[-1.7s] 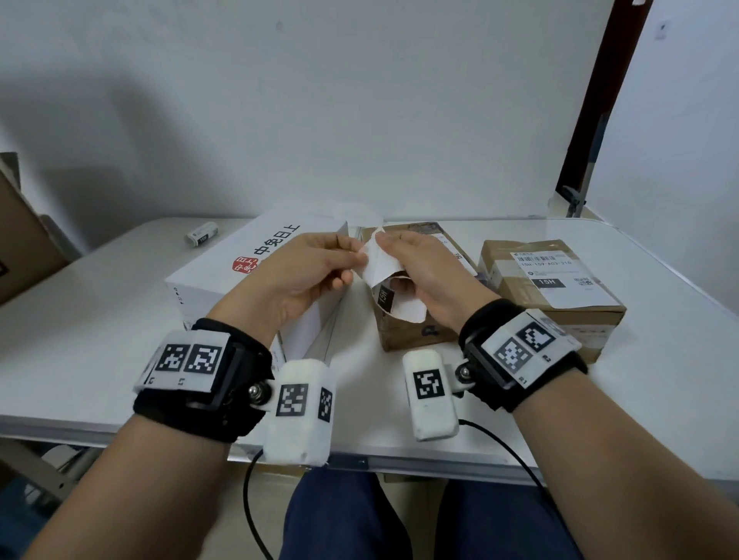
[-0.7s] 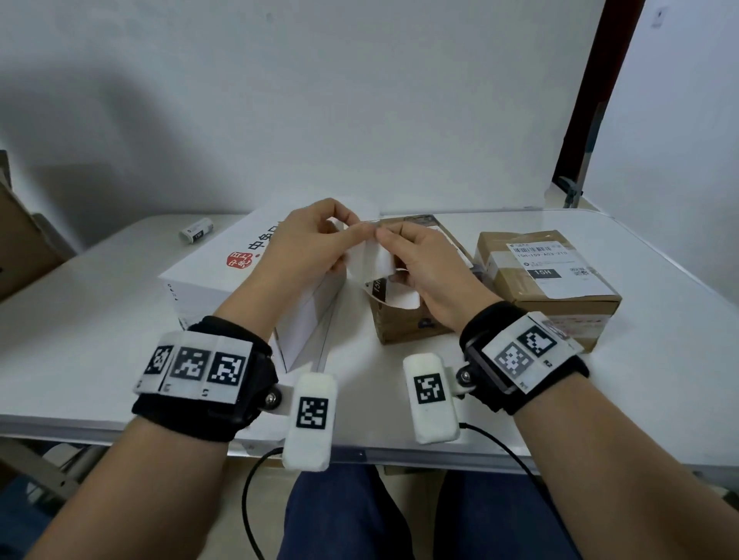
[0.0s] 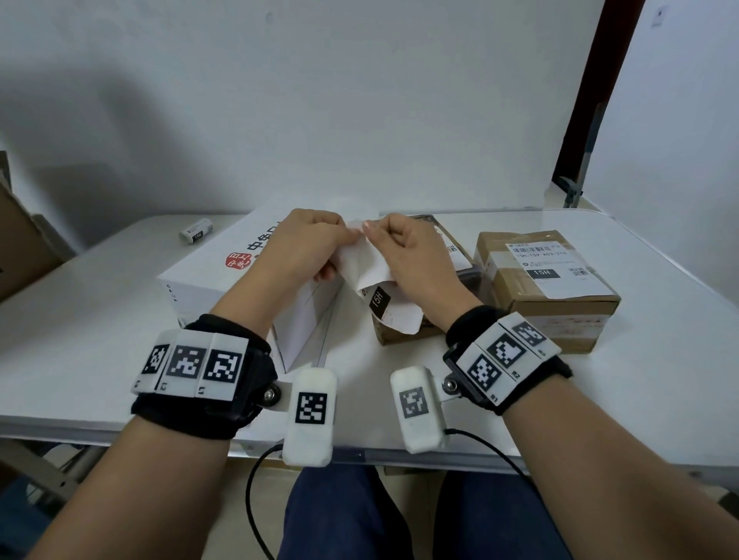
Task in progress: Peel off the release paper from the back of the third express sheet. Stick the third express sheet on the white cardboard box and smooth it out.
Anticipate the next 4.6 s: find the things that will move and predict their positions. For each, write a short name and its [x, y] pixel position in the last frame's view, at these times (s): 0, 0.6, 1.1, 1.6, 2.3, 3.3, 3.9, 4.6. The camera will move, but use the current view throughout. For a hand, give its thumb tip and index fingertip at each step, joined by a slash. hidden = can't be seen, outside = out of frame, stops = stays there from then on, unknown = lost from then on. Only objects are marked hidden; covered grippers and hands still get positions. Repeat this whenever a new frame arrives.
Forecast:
white printed express label: [380, 281] [396, 226] [409, 211] [463, 201] [397, 187] [350, 189] [346, 190] [355, 173]
translucent release paper: [351, 254] [346, 221] [310, 197] [290, 184] [259, 212] [234, 219] hidden hidden
left hand: [358, 231]/[339, 246] [322, 202]/[315, 225] [283, 187]/[286, 193] [254, 183]/[253, 180] [244, 237]/[252, 232] [246, 246]/[241, 236] [259, 187]/[246, 167] [321, 175]/[328, 175]
right hand: [364, 220]/[372, 249] [427, 205]/[414, 228] [456, 203]/[454, 223] [494, 211]/[481, 215] [427, 194]/[419, 205] [383, 182]/[373, 194] [379, 180]/[375, 196] [375, 154]/[365, 181]

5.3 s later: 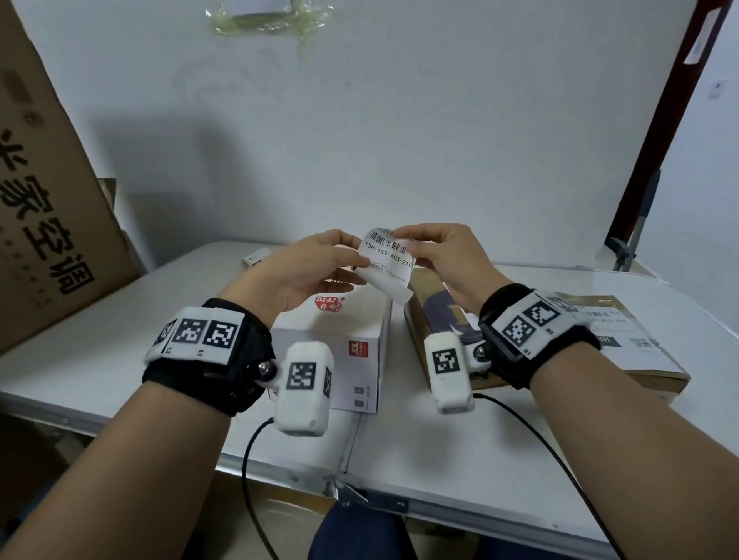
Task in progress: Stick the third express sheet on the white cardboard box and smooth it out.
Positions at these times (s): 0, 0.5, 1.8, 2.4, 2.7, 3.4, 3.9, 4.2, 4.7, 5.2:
white printed express label: [388, 261] [385, 255] [366, 266] [362, 279] [364, 286] [366, 287] [366, 291] [364, 289] [373, 287] [345, 310]
white cardboard box: [341, 333] [341, 333] [341, 333] [341, 333] [341, 333] [341, 333] [341, 333] [341, 333] [341, 333] [321, 345]
left hand: [368, 262]/[369, 251] [390, 280]/[391, 255] [341, 293]/[349, 288] [342, 308]/[355, 305] [340, 308]/[354, 309] [340, 307]/[355, 309] [339, 310]/[355, 310] [353, 307]/[355, 312] [375, 308]/[366, 292] [348, 326]/[353, 301]
right hand: [408, 249]/[394, 238] [404, 242]/[389, 236] [382, 257]/[372, 248] [380, 267]/[361, 257] [382, 272]/[365, 265] [379, 270]/[367, 264] [376, 276]/[368, 270] [377, 274]/[372, 267] [387, 272]/[374, 264] [381, 295]/[353, 302]

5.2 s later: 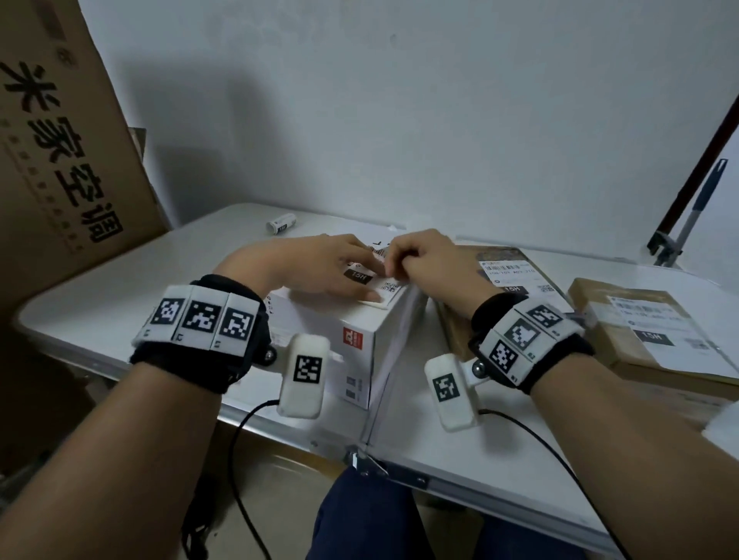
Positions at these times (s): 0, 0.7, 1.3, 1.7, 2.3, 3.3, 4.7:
left hand: [383, 298]/[387, 273] [375, 301]/[352, 225] [377, 299]/[350, 228] [377, 299]/[349, 230] [368, 305]/[358, 229] [367, 303]/[339, 247] [382, 294]/[349, 241]
right hand: [417, 269]/[388, 273] [361, 257]/[364, 233] [383, 249]/[389, 230] [411, 250]/[418, 232] [397, 238]/[401, 212] [378, 248]/[390, 231] [390, 249]/[390, 232]

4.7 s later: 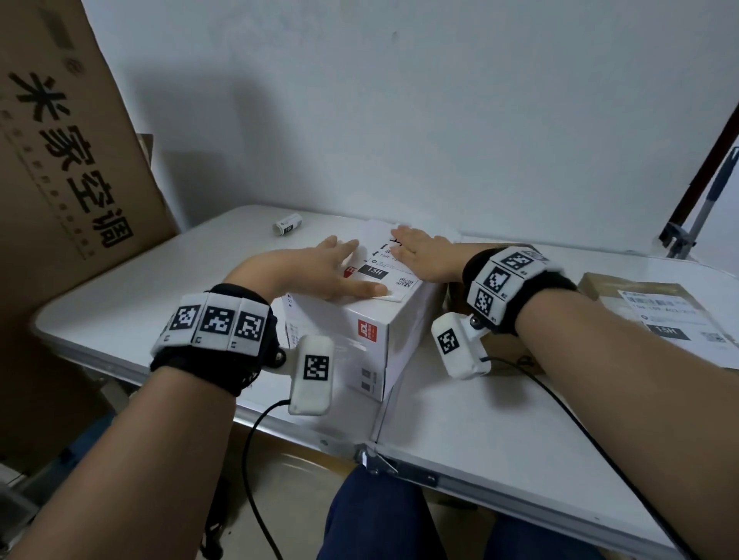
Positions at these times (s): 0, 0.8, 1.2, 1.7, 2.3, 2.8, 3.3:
white printed express label: [388, 272] [370, 271] [378, 267] [405, 255] [401, 250] [384, 241] [390, 246]
white cardboard box: [369, 306] [371, 309] [381, 309] [392, 294] [393, 287] [382, 289] [390, 291]
left hand: [387, 293]/[354, 240] [355, 332]/[356, 249] [366, 332]/[358, 251] [392, 320]/[369, 252] [386, 310]/[359, 242] stops
right hand: [395, 247]/[395, 230] [373, 271]/[377, 246] [378, 281]/[383, 253] [431, 280]/[438, 251] [414, 241]/[423, 224] [378, 242]/[389, 225] [386, 259]/[398, 238]

